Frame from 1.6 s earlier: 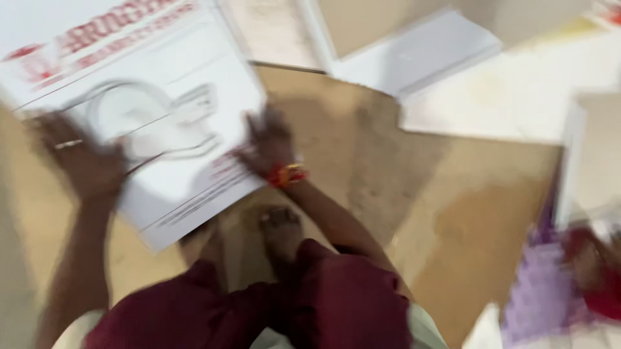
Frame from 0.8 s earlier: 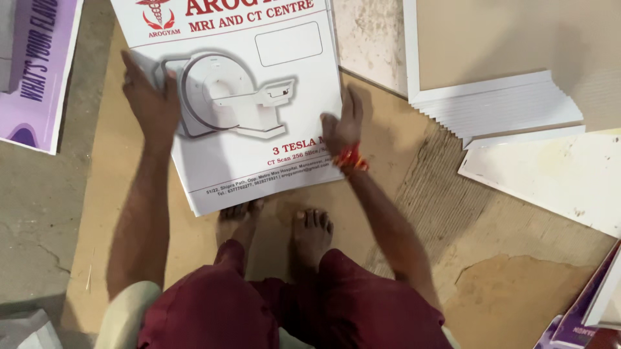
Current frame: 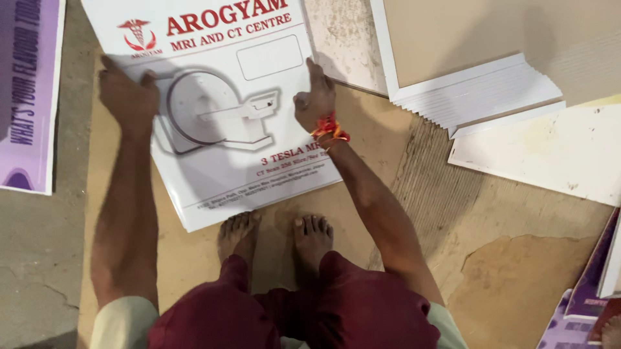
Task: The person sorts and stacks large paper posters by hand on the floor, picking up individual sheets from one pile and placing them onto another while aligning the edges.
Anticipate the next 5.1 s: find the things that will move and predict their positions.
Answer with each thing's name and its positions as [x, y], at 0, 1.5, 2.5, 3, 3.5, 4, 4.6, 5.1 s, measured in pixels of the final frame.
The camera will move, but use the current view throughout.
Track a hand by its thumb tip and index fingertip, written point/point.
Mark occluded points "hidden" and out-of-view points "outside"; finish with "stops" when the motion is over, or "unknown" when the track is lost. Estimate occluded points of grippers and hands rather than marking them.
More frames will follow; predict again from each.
stack of white MRI centre posters: [221, 87] [217, 129] [231, 104] [231, 104] [231, 104] [231, 104] [231, 104] hidden
white MRI centre poster: [480, 24] [480, 24] [480, 24] [480, 24] [480, 24] [502, 47] [237, 118] [230, 100]
left hand: [152, 76]/[109, 60] [204, 238]/[186, 207] [174, 48]/[120, 17] [190, 123]/[138, 90] [215, 187]/[166, 160] [222, 182]/[210, 154] [155, 130]/[152, 112] [173, 131]/[138, 110]
right hand: [300, 95]/[313, 55] [323, 208]/[323, 180] [303, 157]/[322, 125] [298, 163]/[316, 131] [317, 130]/[349, 98] [392, 74]/[406, 52] [334, 157]/[320, 141] [333, 149]/[336, 131]

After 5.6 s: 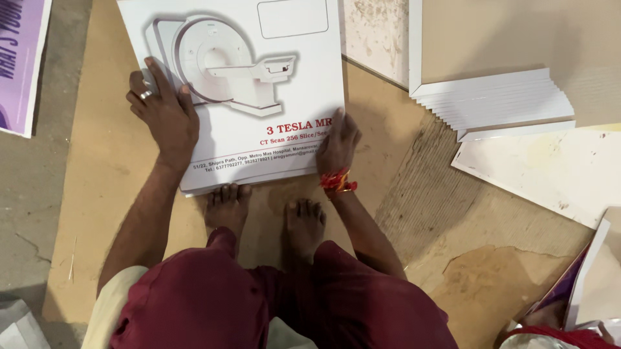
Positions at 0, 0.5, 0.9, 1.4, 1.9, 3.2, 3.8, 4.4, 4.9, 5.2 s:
white MRI centre poster: [241, 53] [233, 56] [254, 49] [254, 49] [254, 49] hidden hidden hidden hidden hidden
white MRI centre poster: [514, 29] [514, 29] [514, 29] [514, 29] [552, 81] [247, 58] [261, 51] [261, 50] [261, 50] hidden
left hand: [184, 90]/[149, 65] [200, 83]/[149, 46] outside [215, 95]/[163, 59] [210, 105]/[165, 65] [184, 90]/[155, 59] [201, 93]/[174, 57] unknown
right hand: [332, 133]/[340, 111] [320, 132]/[332, 112] [338, 133]/[351, 115] [333, 133]/[348, 112] [410, 71]/[440, 55] [344, 133]/[354, 111] [331, 135]/[355, 118] [331, 139]/[354, 121] [332, 137]/[355, 119] [329, 135]/[351, 116]

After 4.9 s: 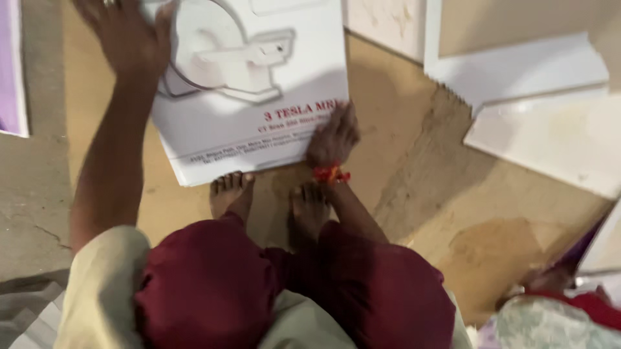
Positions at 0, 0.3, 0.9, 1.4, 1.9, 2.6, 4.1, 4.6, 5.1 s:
stack of white MRI centre posters: hidden [219, 53] [228, 47] [243, 59] [263, 28] [291, 37] [245, 36] [249, 23] [249, 23]
right hand: [320, 123]/[342, 102] [317, 121]/[339, 99] [324, 61]/[333, 48] [326, 56]/[334, 47] [348, 138]/[358, 124] [383, 90]/[407, 61] [312, 63]/[340, 54] [309, 6]/outside outside

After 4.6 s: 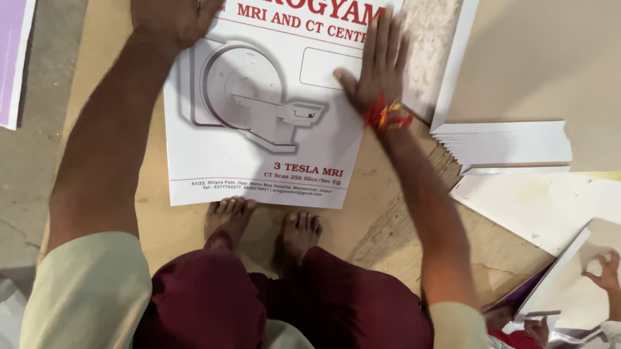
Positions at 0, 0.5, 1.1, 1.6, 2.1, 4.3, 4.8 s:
right hand: [337, 67]/[380, 20] [343, 54]/[384, 21] [337, 104]/[382, 60] [339, 120]/[383, 80] [324, 186]/[361, 153] unknown

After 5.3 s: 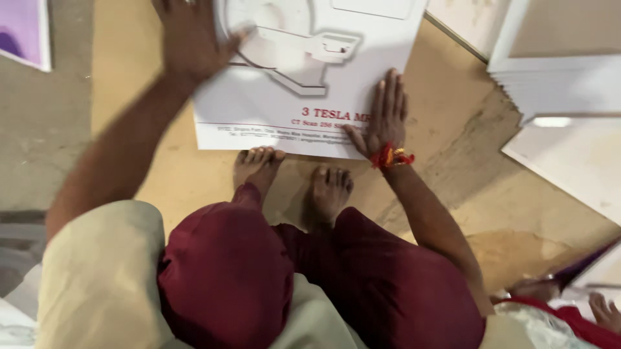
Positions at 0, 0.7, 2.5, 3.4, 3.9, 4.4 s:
left hand: [251, 54]/outside [283, 113]/[256, 74] unknown
right hand: [344, 126]/[384, 85] [277, 137]/[297, 99] [379, 32]/outside [356, 130]/[402, 90] [359, 130]/[403, 93] [358, 131]/[399, 97]

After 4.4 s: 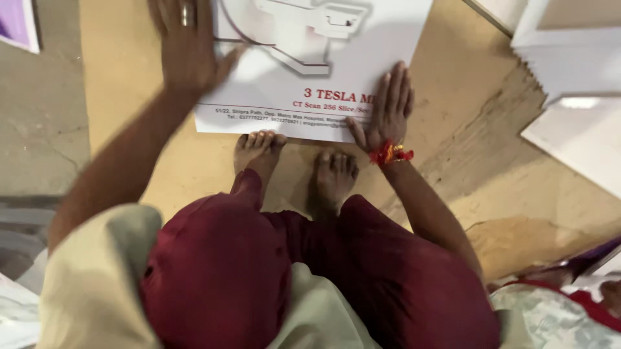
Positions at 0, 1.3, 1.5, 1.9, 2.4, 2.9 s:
stack of white MRI centre posters: [306, 29] [297, 11] [290, 3] outside outside outside
right hand: [348, 116]/[390, 77] [380, 87]/[403, 66] [383, 73]/[405, 51] [392, 54]/[400, 27] [424, 14]/outside outside

